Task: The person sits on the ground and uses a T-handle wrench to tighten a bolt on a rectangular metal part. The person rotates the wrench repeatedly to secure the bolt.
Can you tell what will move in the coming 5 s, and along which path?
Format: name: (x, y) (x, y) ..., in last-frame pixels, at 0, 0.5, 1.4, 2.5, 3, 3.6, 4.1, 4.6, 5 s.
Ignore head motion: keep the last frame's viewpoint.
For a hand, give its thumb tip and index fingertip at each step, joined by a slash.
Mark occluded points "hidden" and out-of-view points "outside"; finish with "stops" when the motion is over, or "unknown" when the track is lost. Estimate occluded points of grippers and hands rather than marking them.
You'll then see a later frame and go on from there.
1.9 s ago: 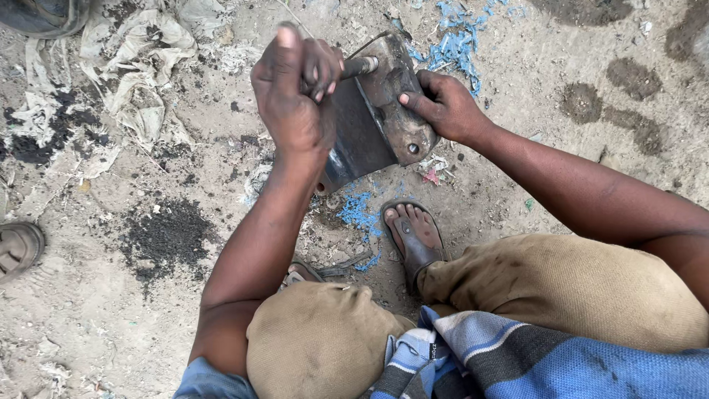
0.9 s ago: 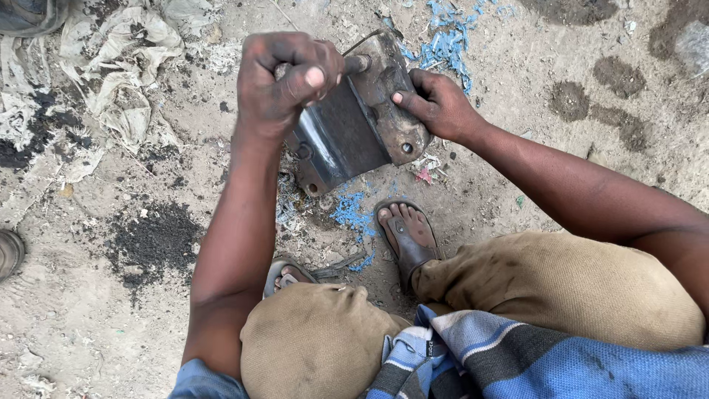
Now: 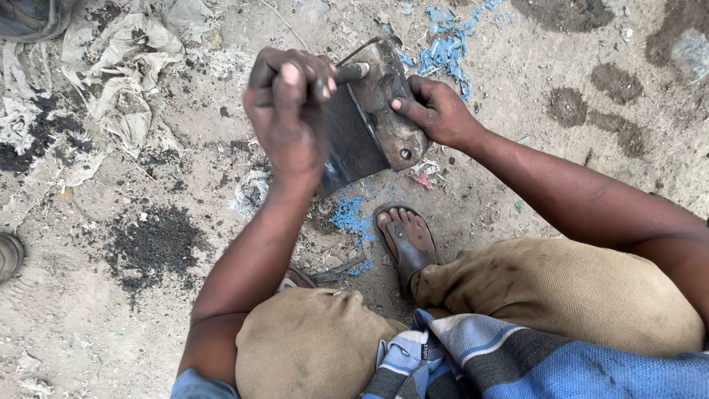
left hand: (302, 75)/(308, 98) (270, 59)/(301, 90) (288, 43)/(307, 90) (307, 78)/(303, 103) (299, 42)/(309, 87) (299, 53)/(317, 85) (312, 61)/(323, 87) (318, 64)/(320, 95) (307, 72)/(316, 100)

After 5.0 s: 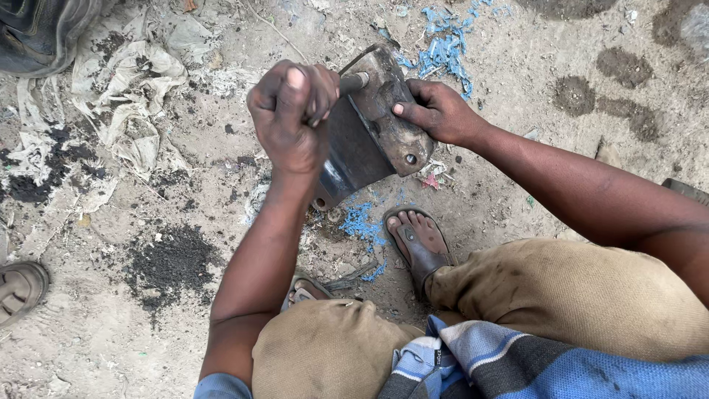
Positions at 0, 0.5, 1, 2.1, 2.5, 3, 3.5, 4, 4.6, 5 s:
left hand: (298, 86)/(311, 111) (307, 98)/(297, 118) (321, 95)/(303, 121) (333, 75)/(323, 103) (317, 75)/(311, 102) (326, 85)/(312, 109) (327, 99)/(307, 120) (324, 100)/(302, 114) (282, 59)/(310, 89) (310, 84)/(313, 108)
right hand: (397, 109)/(397, 111) (395, 107)/(402, 111) (394, 108)/(396, 110) (391, 92)/(384, 76) (394, 96)/(383, 77) stops

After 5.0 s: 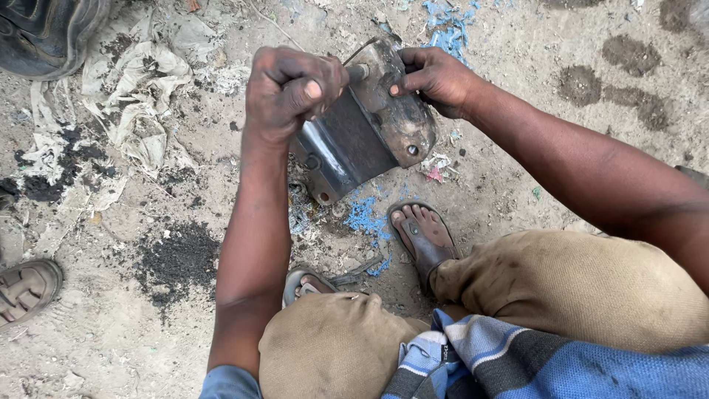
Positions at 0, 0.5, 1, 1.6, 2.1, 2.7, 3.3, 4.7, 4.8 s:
left hand: (303, 78)/(308, 103) (300, 59)/(308, 92) (323, 88)/(311, 107) (329, 96)/(302, 111) (305, 72)/(311, 104) (313, 72)/(312, 99) (312, 69)/(317, 94) (321, 78)/(319, 89) (318, 70)/(311, 69)
right hand: (393, 91)/(383, 73) (392, 94)/(382, 75) (392, 92)/(383, 73) (392, 94)/(384, 77) (391, 94)/(388, 82) (392, 93)/(386, 79) (392, 92)/(384, 75) (394, 86)/(407, 25) (369, 93)/(370, 43)

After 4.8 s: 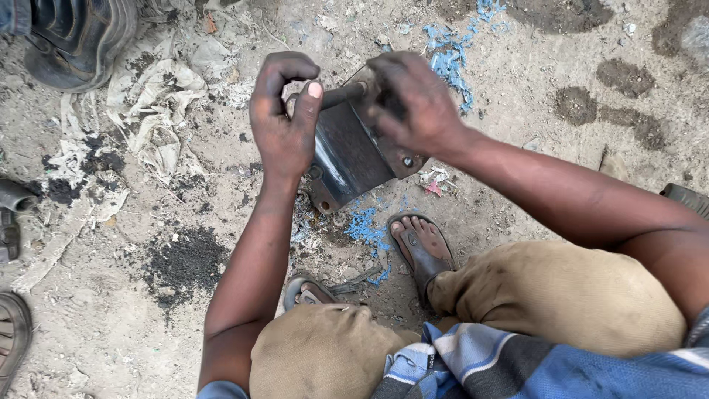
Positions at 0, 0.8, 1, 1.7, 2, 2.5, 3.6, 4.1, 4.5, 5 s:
dark cylindrical metal wrench: (329, 98) (295, 96) (305, 95) (293, 92) (302, 92) (301, 85) (303, 89) (306, 86) (307, 86) (297, 89)
left hand: (322, 85)/(316, 84) (303, 105)/(286, 78) (289, 118)/(292, 83) (297, 116)/(302, 75) (291, 68)/(282, 63) (300, 88)/(289, 66) (294, 108)/(295, 73) (298, 78)/(279, 80) (296, 78)/(283, 64) (299, 107)/(290, 75)
right hand: (372, 108)/(373, 62) (312, 124)/(309, 110) (327, 118)/(305, 96) (303, 125)/(302, 106) (305, 115)/(305, 98) (304, 118)/(302, 94) (322, 103)/(313, 74) (323, 103)/(315, 73) (330, 100)/(320, 79) (307, 122)/(299, 99)

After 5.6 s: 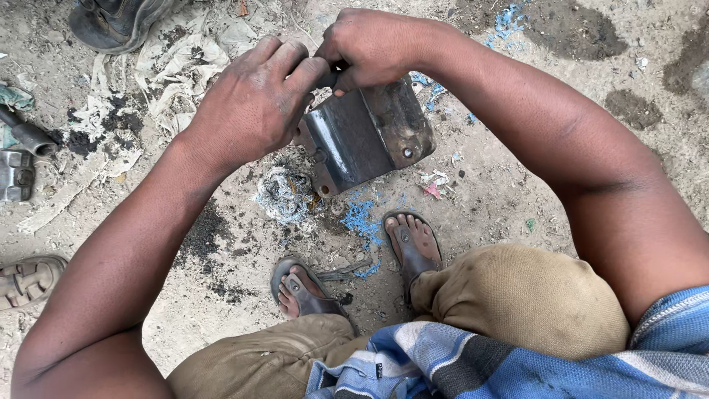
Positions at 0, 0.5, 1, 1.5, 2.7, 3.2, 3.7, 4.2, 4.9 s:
left hand: (306, 95)/(311, 66) (326, 90)/(288, 71) (317, 57)/(307, 59) (320, 62)/(304, 62) (327, 87)/(307, 50) (320, 79)/(303, 47) (325, 83)/(296, 49) (317, 90)/(304, 47) (308, 93)/(314, 58)
right hand: (342, 94)/(335, 74) (343, 95)/(338, 69) (349, 90)/(337, 65) (349, 87)/(332, 64) (343, 87)/(325, 55) (343, 85)/(318, 55) (343, 84)/(315, 52) (340, 89)/(318, 57) (347, 81)/(316, 51)

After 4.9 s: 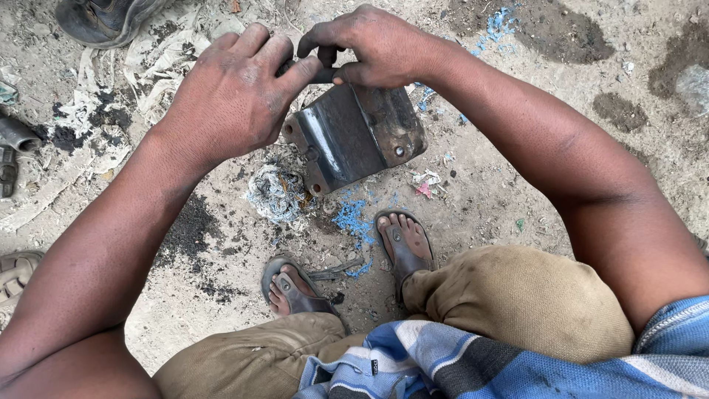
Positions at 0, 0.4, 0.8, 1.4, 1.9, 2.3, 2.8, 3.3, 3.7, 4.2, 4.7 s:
left hand: (301, 91)/(308, 55) (291, 95)/(303, 57) (302, 82)/(290, 51) (304, 96)/(303, 57) (300, 89)/(298, 56) (298, 93)/(300, 43) (302, 94)/(301, 51) (303, 78)/(299, 46) (302, 89)/(294, 51) (291, 87)/(297, 46) (299, 88)/(294, 54)
right hand: (340, 80)/(309, 49) (336, 85)/(316, 54) (334, 94)/(313, 58) (333, 85)/(309, 45) (333, 85)/(307, 49) (336, 86)/(313, 49) (333, 86)/(311, 50) (330, 83)/(306, 47) (334, 86)/(311, 52) (337, 83)/(312, 52) (341, 92)/(308, 63)

